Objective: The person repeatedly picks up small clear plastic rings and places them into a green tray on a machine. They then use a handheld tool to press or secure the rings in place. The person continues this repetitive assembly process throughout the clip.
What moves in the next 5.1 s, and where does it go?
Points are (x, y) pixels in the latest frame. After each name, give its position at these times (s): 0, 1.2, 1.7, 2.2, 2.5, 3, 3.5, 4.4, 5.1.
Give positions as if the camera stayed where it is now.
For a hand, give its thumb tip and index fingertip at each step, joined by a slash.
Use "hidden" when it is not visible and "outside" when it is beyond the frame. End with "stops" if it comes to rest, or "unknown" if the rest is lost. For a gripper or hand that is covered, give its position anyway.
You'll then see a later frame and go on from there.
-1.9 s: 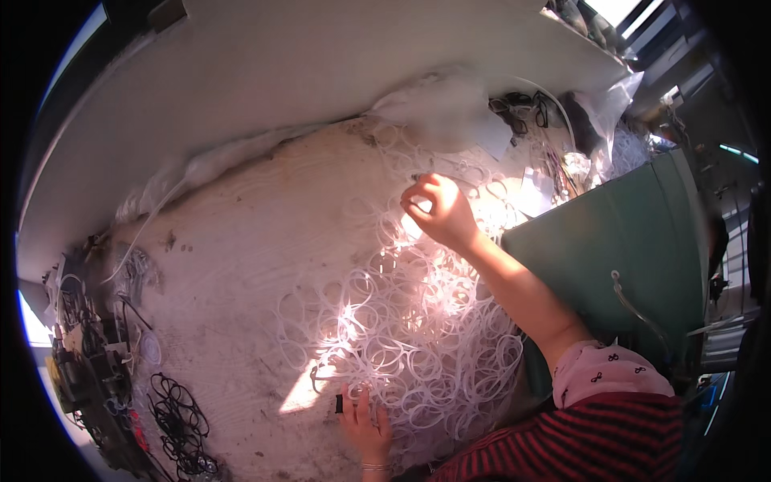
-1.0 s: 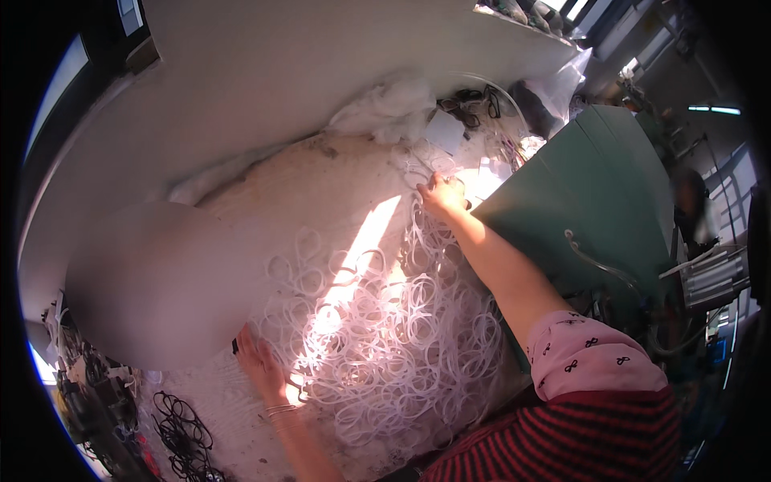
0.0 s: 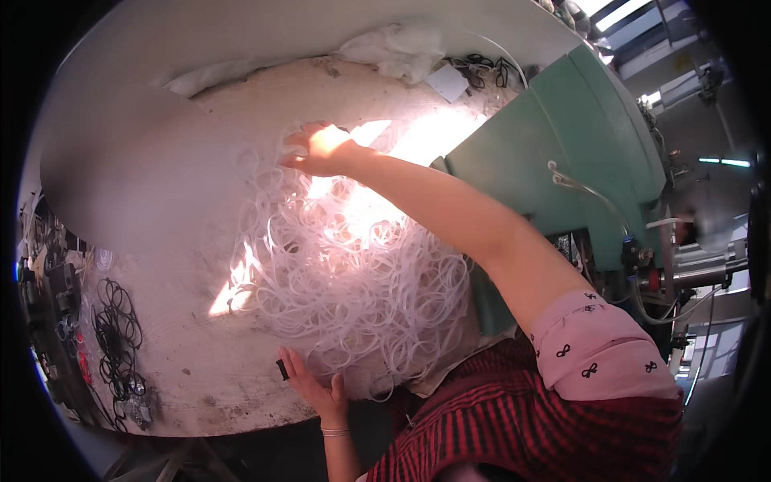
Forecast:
pile of clear eyeglass frames: (355, 259) (387, 273) (494, 314) stops
clear eyeglass frame: hidden hidden hidden (525, 354) (588, 325) (580, 321) stops
clear eyeglass frame: hidden hidden hidden hidden hidden hidden hidden (485, 314) (614, 349)
left hand: (344, 372)/(293, 348) (362, 297)/(326, 283) (422, 324)/(415, 324) (516, 350)/(508, 348) (567, 324)/(576, 321) (560, 321)/(570, 314) (474, 326)/(481, 316) (476, 298)/(471, 274) (593, 346)/(596, 340)
right hand: (284, 165)/(291, 146) (481, 347)/(479, 338) (487, 373)/(483, 371) (558, 291)/(560, 283) (555, 268)/(560, 266) (557, 254)/(557, 255) (560, 260)/(559, 254) (571, 280)/(576, 272) (569, 295)/(580, 278)

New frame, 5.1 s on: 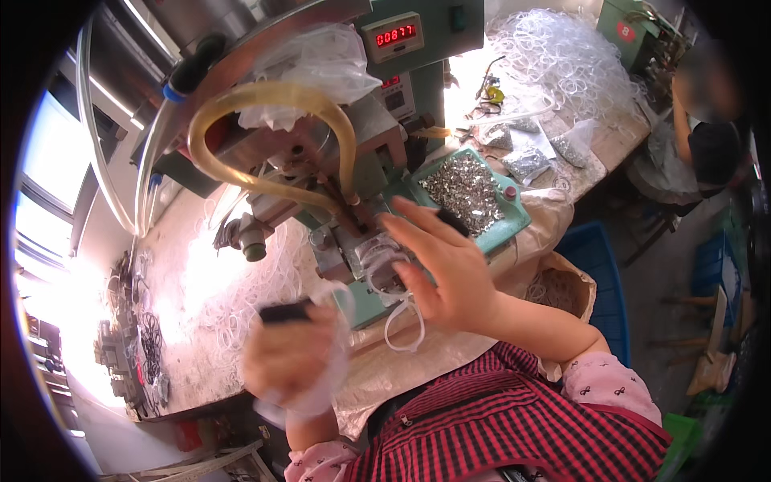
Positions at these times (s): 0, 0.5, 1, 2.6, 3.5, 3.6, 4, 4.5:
clear eyeglass frame: (316, 355) (402, 294) (395, 304) (395, 304) hidden hidden hidden hidden
clear eyeglass frame: hidden hidden hidden (332, 277) (403, 299) stops
left hand: (329, 343)/(318, 328) (411, 308)/(413, 295) (295, 354)/(280, 348) (342, 291)/(325, 322) (258, 369)/(247, 367) (220, 323)/(213, 319) (265, 249)/(264, 251) (272, 267)/(270, 267)
right hand: (407, 253)/(399, 215) (469, 196)/(472, 191) (499, 203)/(497, 195) (401, 262)/(400, 211) (514, 193)/(511, 188) (507, 189)/(504, 183) (499, 206)/(498, 198) (393, 224)/(393, 205)

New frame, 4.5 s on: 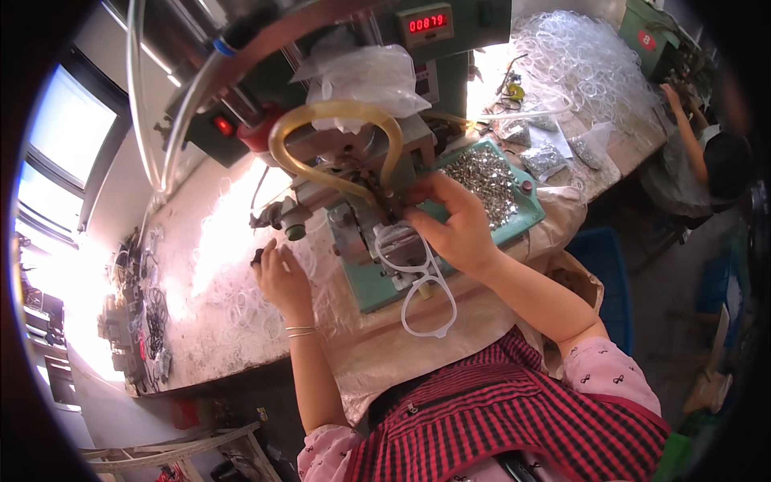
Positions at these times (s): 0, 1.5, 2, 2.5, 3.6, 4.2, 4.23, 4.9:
clear eyeglass frame: hidden hidden hidden (304, 267) (420, 277) stops
left hand: (286, 245)/(284, 245) (275, 321)/(265, 315) (280, 248)/(276, 249) (307, 270)/(301, 266) (427, 280)/(446, 270) (304, 230)/(295, 224) (306, 228)/(297, 224) (284, 261)/(281, 255)
right hand: (412, 207)/(414, 188) (515, 177)/(512, 170) (539, 211)/(539, 201) (412, 209)/(415, 182) (482, 191)/(484, 185) (470, 179)/(467, 173) (475, 183)/(472, 176) (420, 205)/(418, 187)

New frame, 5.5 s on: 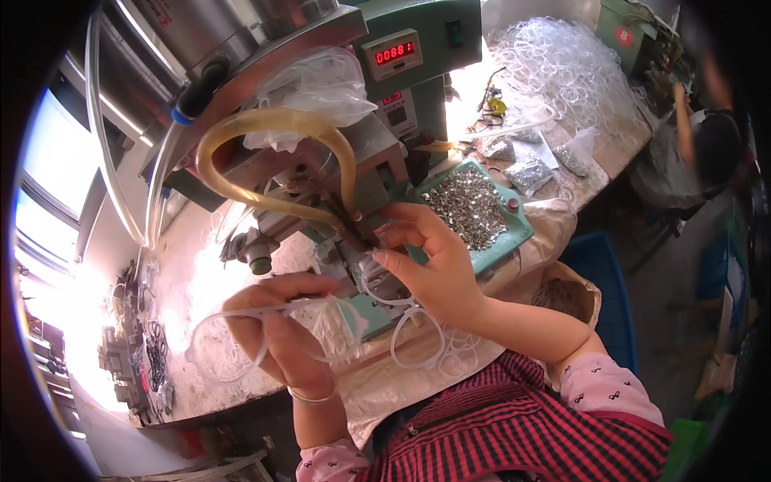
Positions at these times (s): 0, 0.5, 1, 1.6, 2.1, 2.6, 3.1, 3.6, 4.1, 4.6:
clear eyeglass frame: (271, 331) (229, 306) (399, 310) (407, 309) (407, 309) (407, 309) (407, 309) hidden hidden hidden
clear eyeglass frame: hidden hidden hidden hidden hidden hidden (238, 344) (412, 310) stops
left hand: (281, 302)/(284, 282) (227, 266)/(229, 252) (411, 295)/(429, 303) (388, 336)/(397, 336) (277, 292)/(275, 294) (256, 267)/(261, 276) (246, 327)/(240, 309) (409, 321)/(413, 310) (390, 349)/(388, 339) (330, 270)/(323, 256)
right hand: (385, 254)/(388, 215) (381, 256)/(389, 207) (474, 220)/(476, 209) (489, 195)/(484, 193) (454, 216)/(452, 208) (459, 246)/(455, 236) (383, 255)/(383, 218) (462, 221)/(466, 207) (452, 205)/(455, 202) (461, 199)/(460, 193)

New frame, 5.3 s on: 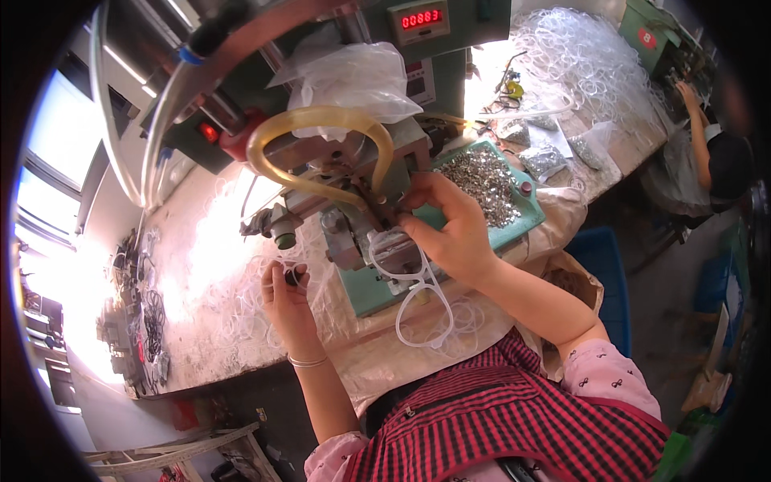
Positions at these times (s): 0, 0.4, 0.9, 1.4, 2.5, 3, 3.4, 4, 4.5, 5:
clear eyeglass frame: (277, 275) (244, 245) (297, 339) (245, 244) (416, 285) (416, 284) (416, 284) (416, 284) hidden hidden
clear eyeglass frame: hidden hidden hidden hidden hidden hidden hidden (245, 291) (406, 288) (415, 283)
left hand: (273, 265)/(275, 257) (238, 266)/(240, 239) (309, 331)/(311, 312) (252, 250)/(257, 240) (420, 295)/(422, 283) (309, 246)/(314, 237) (245, 316)/(250, 326) (254, 288)/(251, 272) (410, 294)/(412, 284) (381, 318)/(378, 304)
right hand: (408, 213)/(408, 181) (386, 226)/(391, 181) (385, 231)/(398, 178) (391, 227)/(405, 157) (468, 186)/(466, 179) (477, 161)/(469, 152) (544, 229)/(542, 221) (400, 217)/(405, 182) (469, 198)/(471, 183) (483, 187)/(478, 181)

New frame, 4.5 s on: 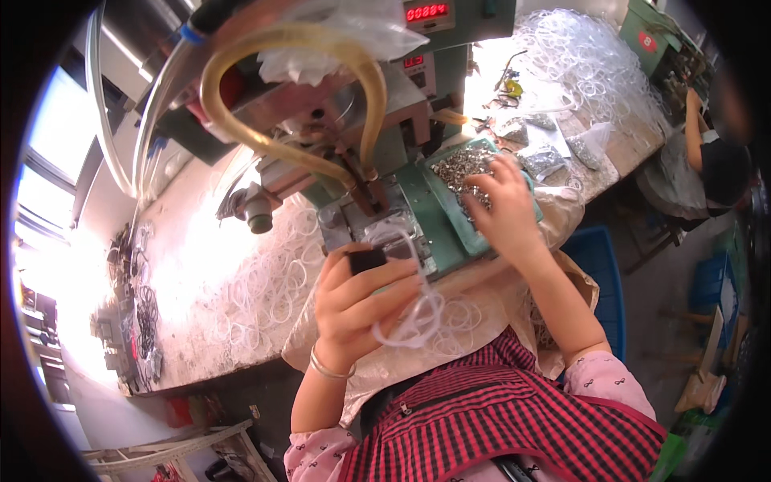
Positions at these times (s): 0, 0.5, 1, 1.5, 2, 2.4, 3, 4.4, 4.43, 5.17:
clear eyeglass frame: hidden hidden hidden (255, 300) (231, 288) (413, 281) (413, 285) (413, 285) (413, 285) hidden
clear eyeglass frame: hidden hidden hidden hidden hidden hidden hidden (239, 253) (233, 250) (417, 281)
left hand: (407, 292)/(409, 282) (377, 316)/(374, 303) (226, 329)/(225, 339) (232, 276)/(232, 265) (247, 282)/(240, 261) (418, 290)/(420, 276) (297, 349)/(282, 342) (242, 278)/(242, 254) (242, 268)/(241, 244) (414, 297)/(419, 282)
right hand: (467, 197)/(469, 182) (480, 187)/(476, 180) (478, 197)/(473, 190) (458, 212)/(455, 201) (389, 220)/(391, 179) (472, 199)/(475, 186) (501, 190)/(500, 184) (388, 225)/(395, 176) (387, 226)/(394, 177) (491, 185)/(493, 181)

